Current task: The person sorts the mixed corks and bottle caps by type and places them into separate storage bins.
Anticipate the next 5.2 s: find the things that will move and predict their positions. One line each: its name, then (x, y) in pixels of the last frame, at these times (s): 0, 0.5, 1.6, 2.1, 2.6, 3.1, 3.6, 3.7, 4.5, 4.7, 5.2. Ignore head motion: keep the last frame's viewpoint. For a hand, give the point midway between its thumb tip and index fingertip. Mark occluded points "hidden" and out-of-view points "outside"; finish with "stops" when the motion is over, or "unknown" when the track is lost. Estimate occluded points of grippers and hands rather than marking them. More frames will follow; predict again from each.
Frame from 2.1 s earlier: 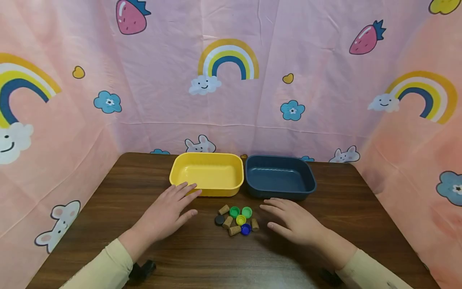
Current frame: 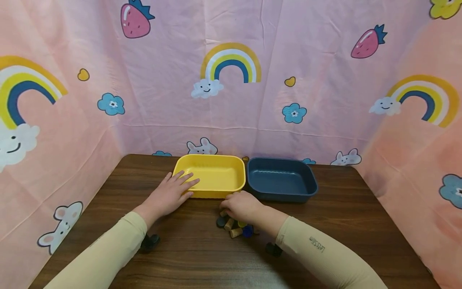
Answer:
brown cork: (224, 213) (224, 213) (221, 200) (218, 186) (215, 178) (205, 168) (202, 163) (202, 162) (206, 171) (206, 172) (210, 169)
right hand: (216, 211) (216, 212) (216, 200) (211, 188) (207, 180) (197, 170) (196, 164) (195, 164) (198, 171) stops

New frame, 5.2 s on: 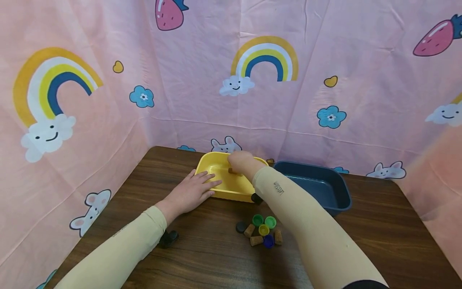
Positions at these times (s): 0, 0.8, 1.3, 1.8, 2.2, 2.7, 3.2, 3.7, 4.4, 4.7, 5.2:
brown cork: (278, 237) (278, 237) (278, 237) (278, 237) (278, 237) (278, 237) (279, 236) (278, 235) (279, 234) (281, 230) (281, 212)
right hand: (224, 169) (223, 168) (236, 185) (256, 208) (267, 222) (275, 235) (271, 235) (271, 235) (272, 235) (273, 231) (273, 216)

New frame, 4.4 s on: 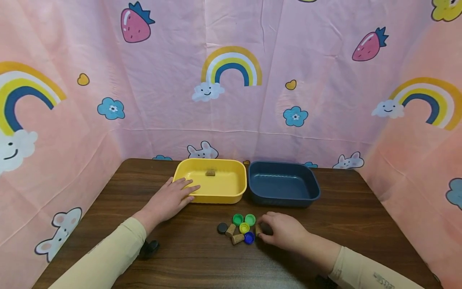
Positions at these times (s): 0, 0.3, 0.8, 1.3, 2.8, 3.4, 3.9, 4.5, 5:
brown cork: (258, 230) (259, 226) (257, 208) (250, 192) (216, 170) (217, 179) stops
right hand: (251, 231) (252, 227) (251, 212) (242, 193) (208, 173) (210, 181) (209, 183) (209, 176) (213, 172)

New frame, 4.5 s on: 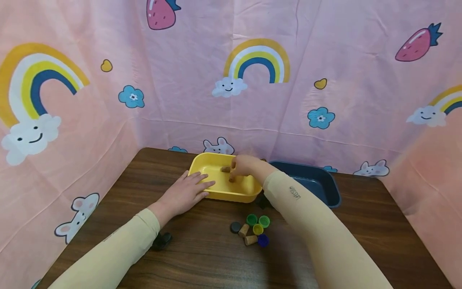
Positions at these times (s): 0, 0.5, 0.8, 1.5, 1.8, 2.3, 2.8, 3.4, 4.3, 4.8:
light green bottle cap: (264, 221) (264, 221) (264, 221) (264, 221) (264, 221) (265, 222) (266, 222) (269, 222) (282, 204) (291, 184)
right hand: (224, 173) (228, 170) (243, 185) (261, 214) (260, 218) (260, 223) (259, 223) (263, 223) (274, 203) (283, 184)

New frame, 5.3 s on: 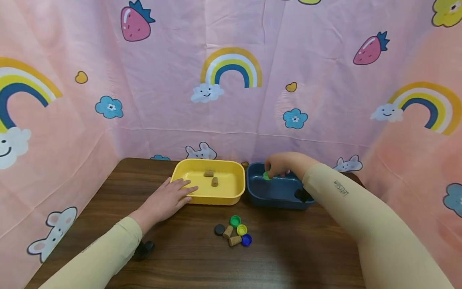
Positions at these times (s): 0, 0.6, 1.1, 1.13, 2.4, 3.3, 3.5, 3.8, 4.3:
right hand: (260, 175) (255, 174) (253, 179) (253, 180) (255, 177) (256, 210) (256, 215) (252, 222) (242, 239)

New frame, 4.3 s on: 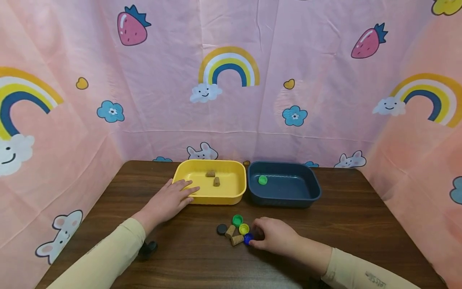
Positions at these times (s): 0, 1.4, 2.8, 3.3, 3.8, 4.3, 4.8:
blue bottle cap: (248, 239) (252, 234) (272, 189) (279, 176) (280, 174) (278, 172) (275, 180)
right hand: (244, 238) (244, 236) (265, 191) (271, 178) (270, 173) (268, 171) (266, 178)

